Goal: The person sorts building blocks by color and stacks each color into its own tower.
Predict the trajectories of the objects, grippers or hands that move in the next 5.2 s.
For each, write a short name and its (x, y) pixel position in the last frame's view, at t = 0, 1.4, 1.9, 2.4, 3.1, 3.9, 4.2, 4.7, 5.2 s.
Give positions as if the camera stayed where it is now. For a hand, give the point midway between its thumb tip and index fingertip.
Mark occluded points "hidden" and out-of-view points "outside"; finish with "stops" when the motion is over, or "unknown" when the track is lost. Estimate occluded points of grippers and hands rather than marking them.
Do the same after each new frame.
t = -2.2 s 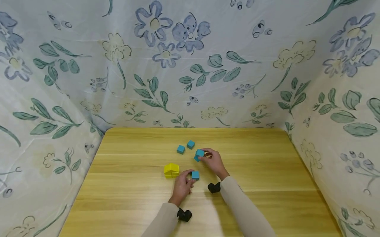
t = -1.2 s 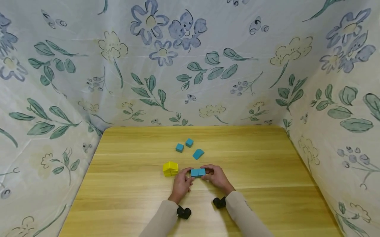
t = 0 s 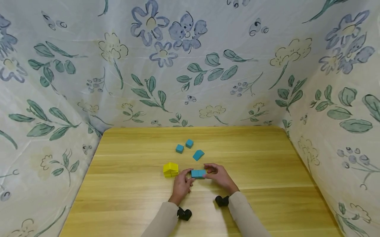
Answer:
blue cube block: (189, 144) (189, 144) (189, 143) (190, 141) (194, 152) (197, 171) stops
right hand: (206, 169) (192, 144) (192, 145) (193, 141) (197, 153) (199, 172) stops

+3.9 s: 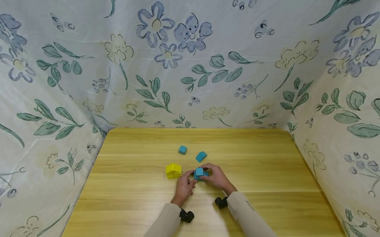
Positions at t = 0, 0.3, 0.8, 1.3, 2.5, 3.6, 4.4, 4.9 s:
blue cube block: (182, 150) (182, 150) (182, 150) (182, 150) (182, 150) (184, 150) (186, 146) (195, 142)
right hand: (202, 173) (201, 174) (201, 175) (202, 174) (186, 149) (188, 150) (189, 146) (199, 142)

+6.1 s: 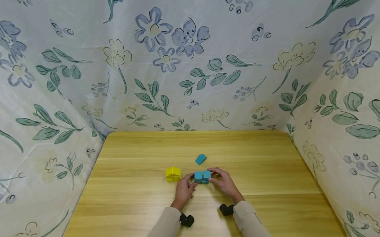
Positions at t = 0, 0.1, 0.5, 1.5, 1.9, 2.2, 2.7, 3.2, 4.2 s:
blue triangular block: (201, 159) (201, 159) (201, 159) (201, 159) (201, 159) (201, 160) (202, 160) (205, 157) (202, 172)
right hand: (211, 175) (210, 175) (210, 175) (209, 158) (205, 159) (205, 160) (206, 161) (209, 158) (205, 174)

